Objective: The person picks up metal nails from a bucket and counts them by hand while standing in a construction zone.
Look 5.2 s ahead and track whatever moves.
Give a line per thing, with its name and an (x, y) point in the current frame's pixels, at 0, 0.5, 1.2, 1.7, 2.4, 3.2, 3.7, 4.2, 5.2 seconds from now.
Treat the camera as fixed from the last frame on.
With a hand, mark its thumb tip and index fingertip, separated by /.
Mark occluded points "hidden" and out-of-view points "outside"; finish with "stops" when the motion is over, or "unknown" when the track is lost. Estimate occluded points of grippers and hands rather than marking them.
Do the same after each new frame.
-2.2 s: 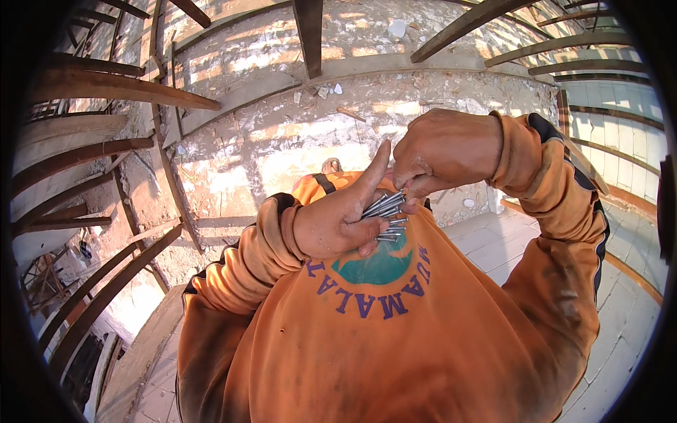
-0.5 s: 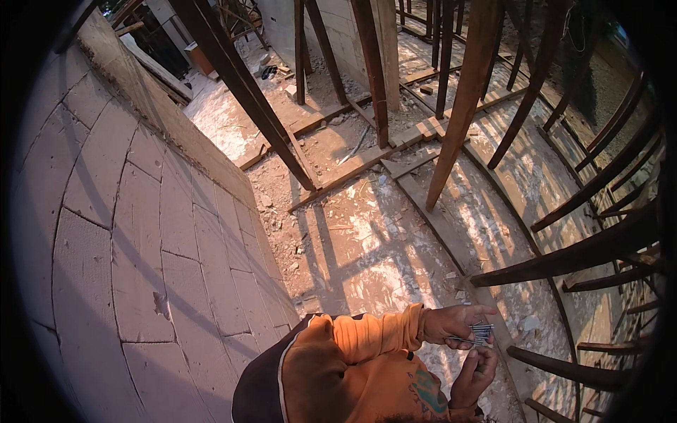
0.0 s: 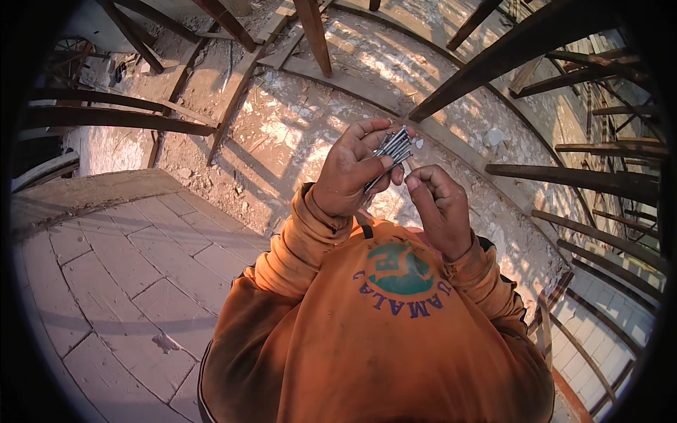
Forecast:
bundle of metal nails: (392, 151) (441, 169) (469, 225) (460, 189) (463, 197) (452, 164) (438, 150) (457, 184) (419, 169)
left hand: (387, 161)/(392, 123) (435, 156)/(436, 149) (474, 213)/(466, 216) (462, 176)/(456, 180) (467, 191)/(459, 187) (451, 147)/(450, 146) (442, 135)/(438, 129) (459, 164)/(458, 155) (417, 159)/(415, 155)
right hand: (414, 182)/(412, 185) (455, 202)/(449, 202) (475, 202)/(476, 201) (473, 225)/(468, 212) (475, 190)/(478, 194) (441, 184)/(437, 176) (454, 174)/(452, 170) (464, 169)/(464, 172) (428, 190)/(429, 191)

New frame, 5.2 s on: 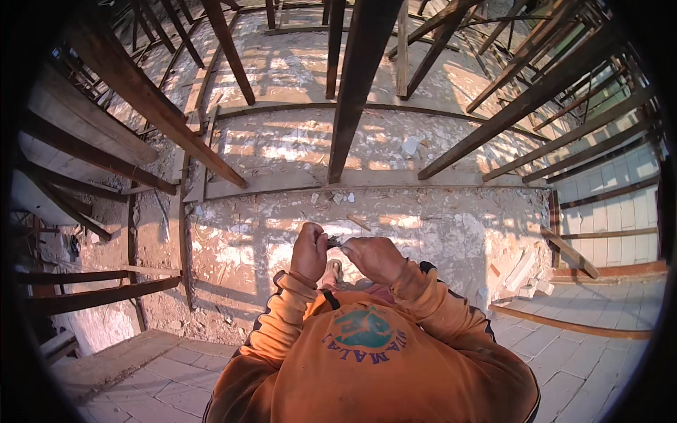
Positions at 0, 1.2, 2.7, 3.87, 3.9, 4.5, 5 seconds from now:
bundle of metal nails: (333, 242) (519, 255) (538, 265) (526, 268) (526, 267) (519, 263) (515, 257)
left hand: (327, 235)/(323, 233) (515, 251)/(519, 248) (539, 266)/(548, 263) (536, 260)/(536, 259) (536, 261)/(536, 259) (536, 262)/(533, 268) (531, 252)/(527, 264)
right hand: (347, 255)/(351, 253) (515, 278)/(511, 271) (541, 275)/(543, 276) (539, 283)/(549, 276) (537, 284)/(547, 275) (534, 278)/(535, 273) (528, 271)/(528, 266)

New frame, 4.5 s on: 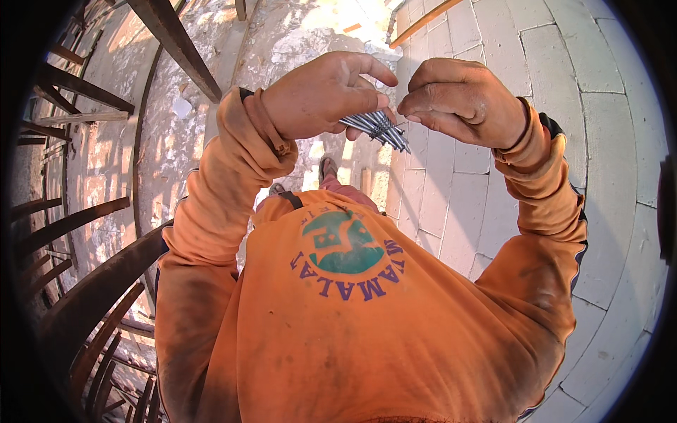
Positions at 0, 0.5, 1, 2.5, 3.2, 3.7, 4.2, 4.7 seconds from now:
bundle of metal nails: (374, 127) (360, 134) (352, 140) (324, 125) (307, 123) (298, 112) (286, 108) (274, 114)
left hand: (393, 101)/(395, 87) (368, 103)/(382, 98) (348, 124)/(356, 109) (307, 116)/(333, 95) (299, 118)/(323, 94) (288, 107)/(303, 85) (270, 105)/(286, 77) (280, 116)/(266, 80)
right hand: (419, 119)/(411, 111) (399, 132)/(390, 126) (380, 135)/(370, 126) (358, 110)/(347, 111) (342, 121)/(318, 113) (329, 100)/(313, 98) (320, 99)/(301, 92) (328, 105)/(313, 99)

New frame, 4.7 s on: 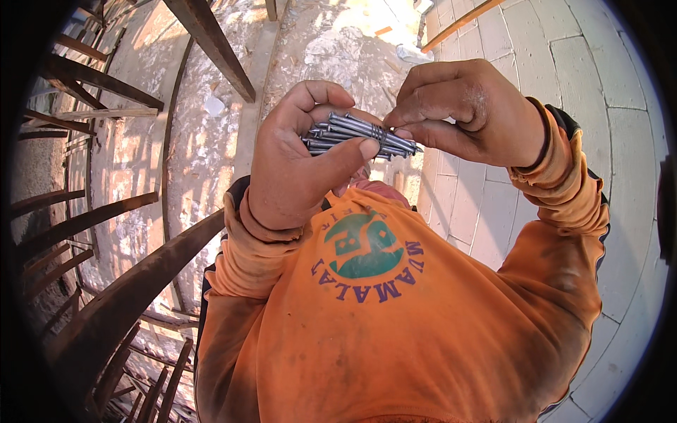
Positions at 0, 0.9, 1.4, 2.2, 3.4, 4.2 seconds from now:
bundle of metal nails: (362, 137) (384, 108) (386, 91) (365, 142) hidden outside
left hand: (370, 141)/(350, 101) (384, 127)/(379, 101) (400, 107)/(383, 53) (379, 159)/(373, 97) outside outside
right hand: (414, 135)/(400, 128) (415, 118)/(426, 109) (448, 105)/(433, 88) (412, 161)/(414, 147) outside outside

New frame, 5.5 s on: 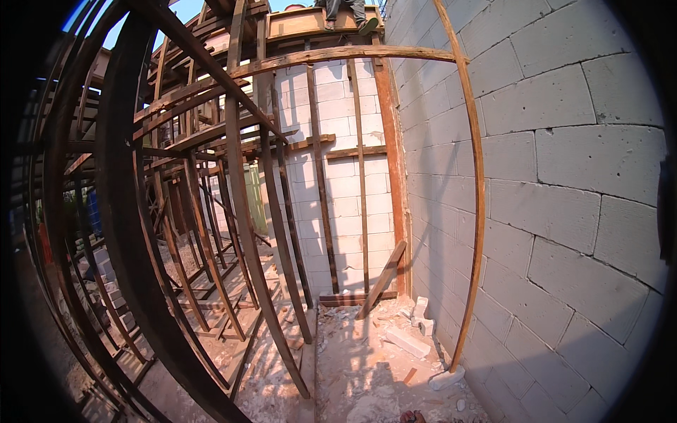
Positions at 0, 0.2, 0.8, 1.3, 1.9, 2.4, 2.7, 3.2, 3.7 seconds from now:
left hand: (328, 406)/(332, 404) (330, 410)/(333, 408) (342, 415)/(343, 412) (339, 410)/(341, 406) (339, 421)/(342, 416) outside outside outside (598, 385)/(613, 355)
right hand: (418, 407)/(413, 407) (418, 413)/(414, 413) (438, 407)/(435, 411) (430, 196)/(421, 194) (352, 413)/(355, 402) outside/(363, 417) outside outside unknown

